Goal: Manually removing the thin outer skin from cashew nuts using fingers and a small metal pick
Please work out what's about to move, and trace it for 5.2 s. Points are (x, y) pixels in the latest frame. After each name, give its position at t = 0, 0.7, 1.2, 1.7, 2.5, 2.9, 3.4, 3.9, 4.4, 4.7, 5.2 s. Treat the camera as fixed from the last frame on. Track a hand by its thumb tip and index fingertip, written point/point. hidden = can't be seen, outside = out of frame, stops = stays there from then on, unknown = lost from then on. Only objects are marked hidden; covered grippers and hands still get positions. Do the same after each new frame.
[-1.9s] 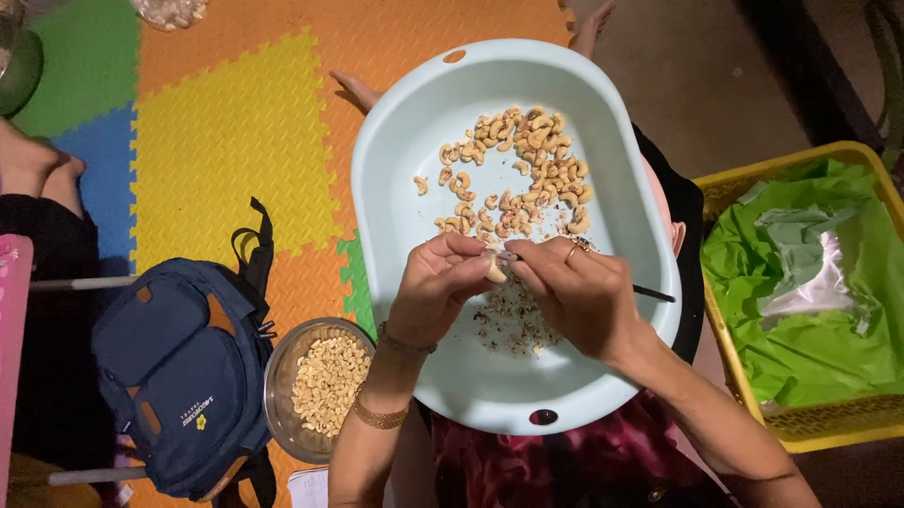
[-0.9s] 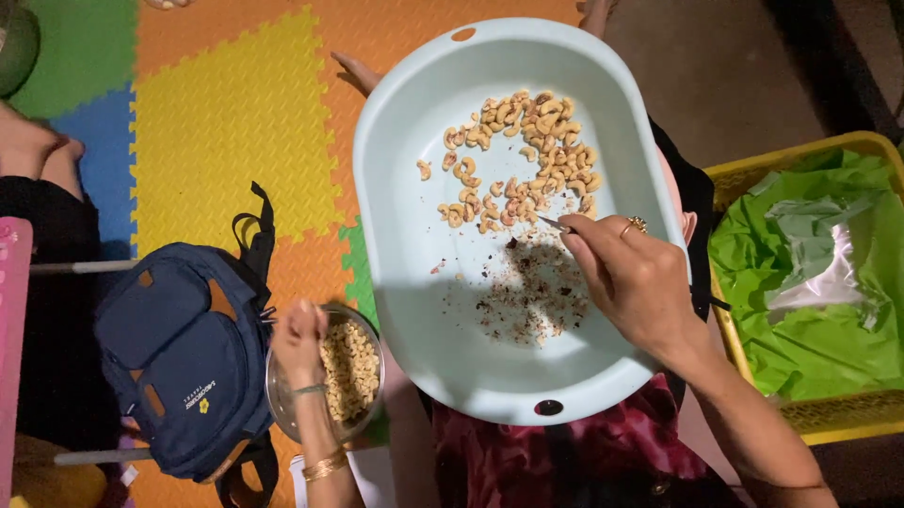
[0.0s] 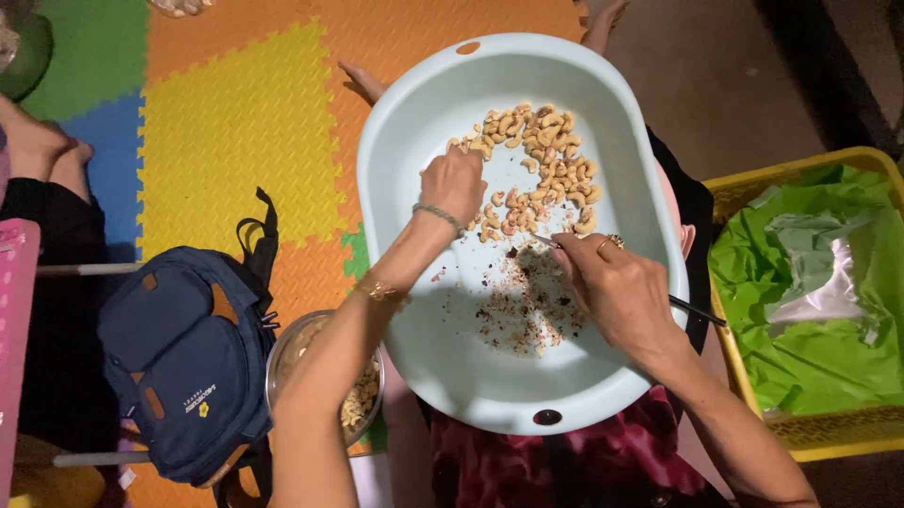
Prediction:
small metal pick with black handle: (627, 279) (634, 275) (571, 256) (588, 267) (597, 272) (597, 273) (590, 277) (594, 272) stops
left hand: (475, 182)/(473, 170) (486, 181)/(504, 158) (491, 247)/(510, 227) (498, 258)/(509, 228) (492, 253)/(509, 230) (497, 253)/(509, 229) (498, 254)/(510, 228) (486, 242)/(509, 229) (499, 260)/(511, 232) (502, 262)/(511, 235) (496, 250)/(513, 238)
right hand: (563, 251)/(560, 242) (575, 252)/(574, 236) (539, 252)/(531, 232) (540, 253)/(528, 235) (546, 258)/(530, 245) (544, 256)/(530, 243) (536, 257)/(515, 242) (540, 254)/(521, 237) (538, 261)/(519, 248) (539, 265)/(521, 250) (538, 257)/(527, 244)

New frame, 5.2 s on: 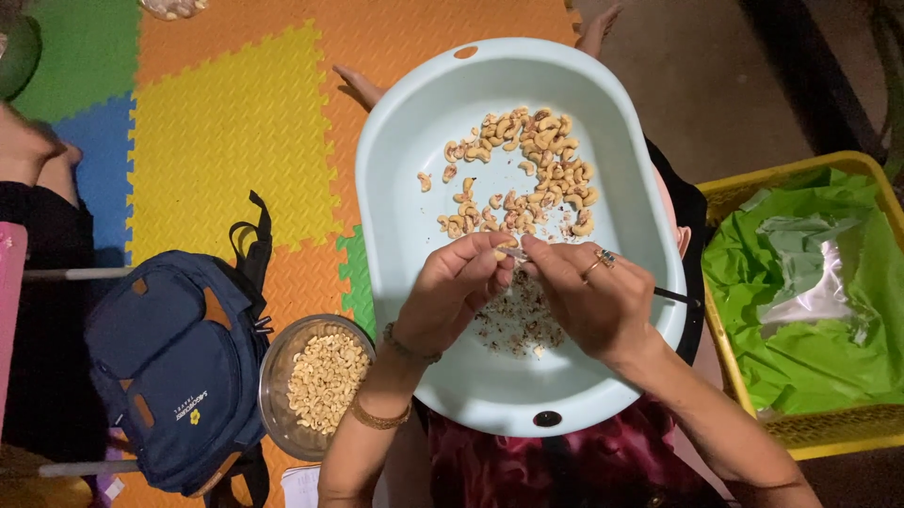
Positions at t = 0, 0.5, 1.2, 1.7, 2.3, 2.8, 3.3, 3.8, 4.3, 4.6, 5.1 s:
small metal pick with black handle: (595, 275) (579, 272) (589, 273) (589, 282) (578, 269) (592, 276) (598, 276) (598, 274) (601, 260) (581, 268) (580, 258)
cashew nut: (504, 250) (511, 254) (501, 243) (504, 244) (505, 254) (502, 247) (503, 246) (500, 246) (501, 243) (509, 247) (523, 257)
left hand: (493, 253)/(510, 242) (499, 256)/(513, 249) (493, 248)/(498, 235) (499, 258)/(499, 235) (494, 254)/(509, 249) (485, 246)/(501, 238) (490, 249)/(503, 236) (487, 246)/(499, 234) (488, 244)/(499, 234) (500, 257)/(504, 235) (523, 269)/(523, 240)
right hand: (535, 261)/(524, 248) (528, 251)/(527, 241) (534, 252)/(524, 232) (532, 260)/(515, 248) (527, 255)/(522, 238) (533, 259)/(519, 245) (534, 259)/(526, 241) (536, 259)/(528, 241) (550, 246)/(540, 231) (533, 254)/(527, 237) (535, 244)/(530, 244)

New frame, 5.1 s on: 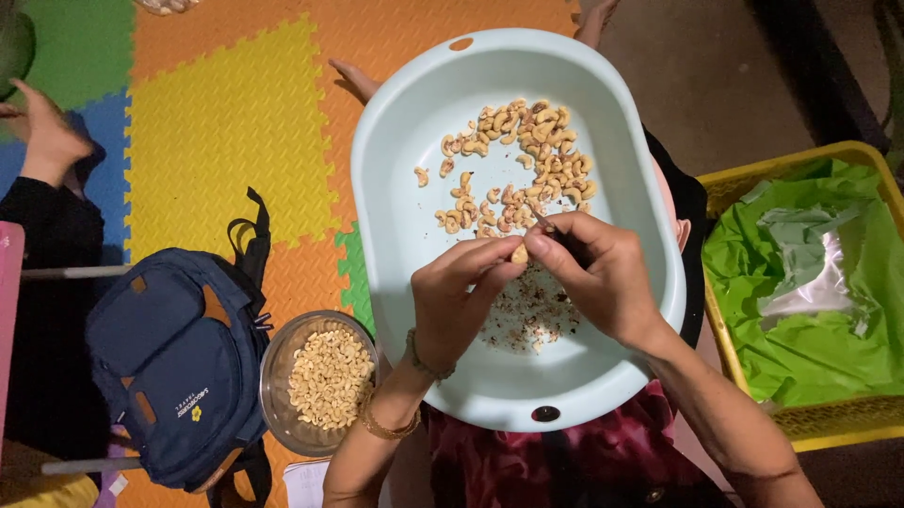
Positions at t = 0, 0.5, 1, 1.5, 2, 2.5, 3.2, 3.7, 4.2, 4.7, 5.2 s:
small metal pick with black handle: (576, 253) (604, 240) (617, 240) (613, 246) (610, 246) (591, 251) (598, 261) (584, 264) (584, 265) (587, 274) (589, 276)
cashew nut: (518, 253) (310, 282) hidden hidden hidden hidden hidden hidden hidden hidden hidden
cashew nut: hidden hidden hidden hidden hidden (531, 244) (518, 248) (518, 258) (516, 257) (504, 243) (502, 243)
left hand: (519, 264)/(518, 235) (302, 294)/(299, 277) (300, 334)/(289, 327) (450, 164)/(462, 150) (494, 164)/(504, 151) (524, 259)/(539, 223) (531, 283)/(530, 231) (524, 289)/(524, 240) (512, 282)/(518, 236) (501, 272)/(501, 230) (504, 270)/(501, 230)
right hand: (531, 238)/(526, 239) (593, 210)/(576, 206) (609, 206)/(591, 200) (601, 212)/(583, 211) (592, 217)/(577, 214) (542, 242)/(540, 225) (568, 243)/(542, 233) (538, 253)/(536, 240) (531, 253)/(531, 238) (541, 269)/(527, 254) (538, 271)/(526, 252)

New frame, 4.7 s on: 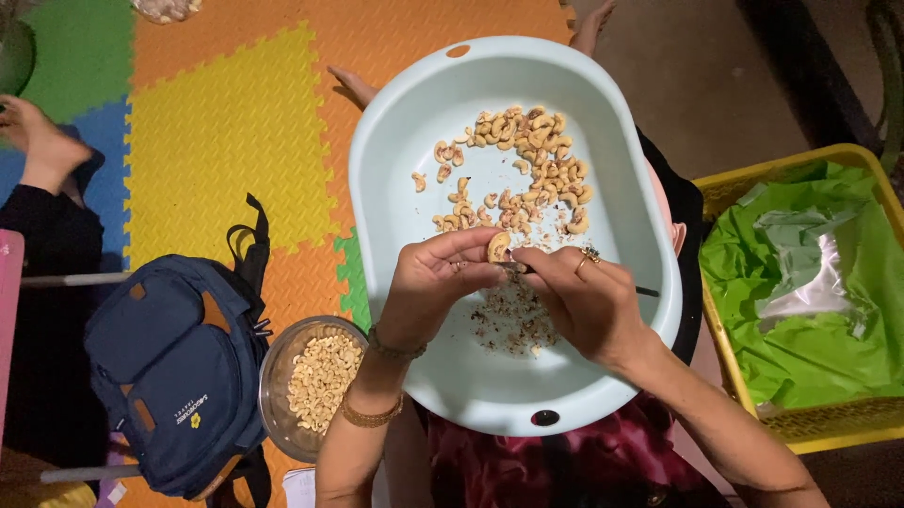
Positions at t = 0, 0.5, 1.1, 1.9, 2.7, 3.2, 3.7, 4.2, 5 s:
small metal pick with black handle: (579, 278) (582, 280) (587, 278) (584, 278) (581, 277) (590, 263) (585, 274) (593, 265) (578, 271)
left hand: (494, 276)/(494, 234) (497, 274)/(494, 234) (496, 273)/(493, 241) (501, 276)/(487, 237) (500, 275)/(487, 236) (510, 284)/(501, 244) (505, 271)/(497, 236) (514, 280)/(506, 246) (499, 264)/(485, 235)
right hand: (534, 273)/(519, 258) (531, 275)/(519, 256) (526, 268)/(520, 252) (530, 267)/(518, 252) (530, 265)/(519, 256) (538, 244)/(531, 233) (537, 256)/(527, 248) (540, 239)/(532, 235) (534, 258)/(520, 241)

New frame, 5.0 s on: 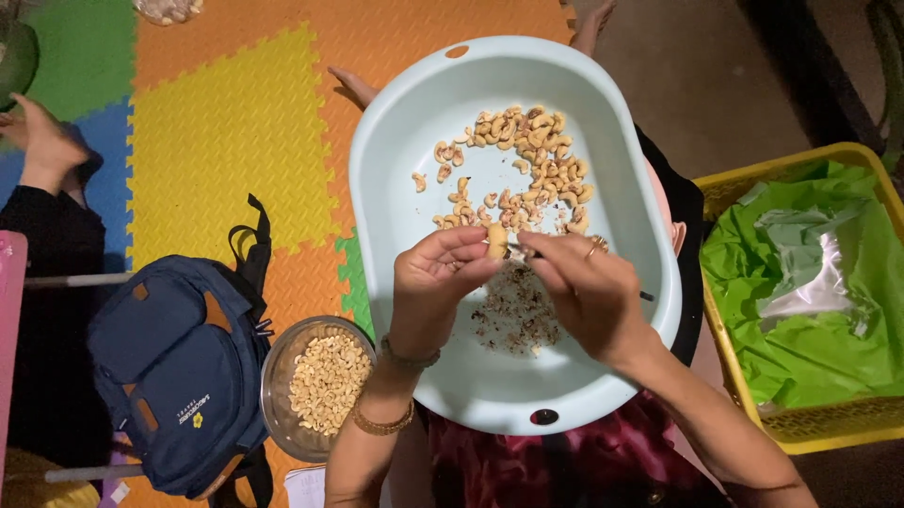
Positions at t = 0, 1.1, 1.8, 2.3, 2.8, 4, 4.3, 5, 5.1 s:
small metal pick with black handle: (579, 271) (585, 276) (583, 264) (563, 263) (606, 256) (620, 253) (601, 254) (568, 272) (569, 275)
cashew nut: (496, 240) (495, 235) (512, 250) (504, 259) hidden hidden hidden hidden hidden
left hand: (500, 264)/(486, 234) (483, 255)/(486, 225) (509, 272)/(493, 227) (503, 269)/(495, 253) (329, 346)/(327, 348) (466, 176)/(471, 172) (499, 199)/(504, 183) (500, 269)/(511, 242) (503, 272)/(512, 242)
right hand: (536, 258)/(521, 241) (533, 262)/(522, 246) (540, 244)/(525, 234) (522, 267)/(512, 245) (592, 231)/(582, 211) (608, 224)/(597, 206) (580, 230)/(572, 211) (526, 262)/(523, 247) (527, 262)/(522, 249)

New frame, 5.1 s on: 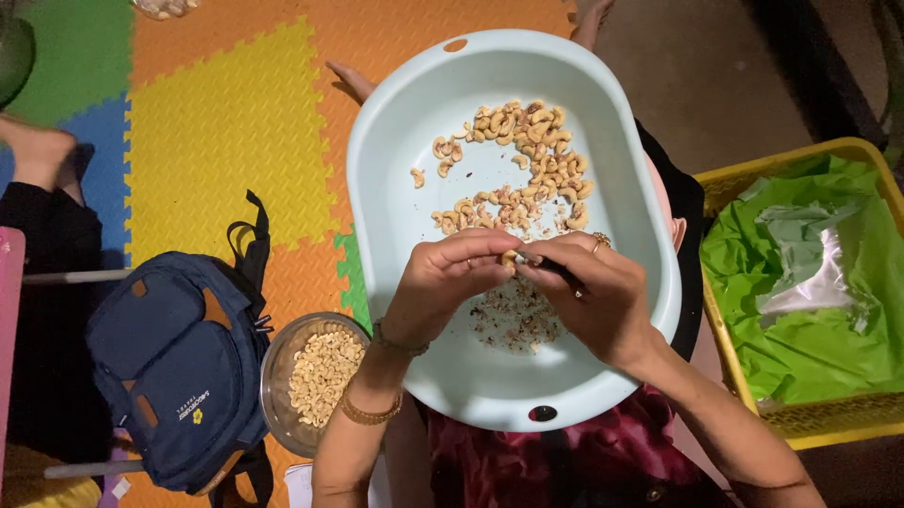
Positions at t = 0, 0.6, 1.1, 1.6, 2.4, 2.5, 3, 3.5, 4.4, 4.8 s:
small metal pick with black handle: (568, 277) (572, 270) (585, 287) (583, 288) (588, 281) (588, 281) (591, 278) (587, 280) (581, 272) (583, 274)
cashew nut: (508, 260) (514, 266) (499, 262) (497, 261) (500, 257) (501, 257) (499, 257) (492, 251) (495, 244) (498, 241)
left hand: (502, 273)/(511, 243) (520, 294)/(520, 255) (503, 287)/(503, 252) (493, 283)/(497, 251) (498, 278)/(499, 245) (501, 277)/(500, 244) (501, 281)/(502, 246) (485, 262)/(495, 240) (489, 251)/(499, 240) (484, 249)/(498, 238)
right hand: (526, 263)/(521, 251) (526, 257)/(526, 257) (545, 280)/(525, 271) (527, 286)/(509, 272) (526, 276)/(517, 266) (528, 273)/(517, 266) (534, 270)/(525, 261) (543, 260)/(525, 256) (541, 253)/(526, 243) (529, 265)/(517, 253)

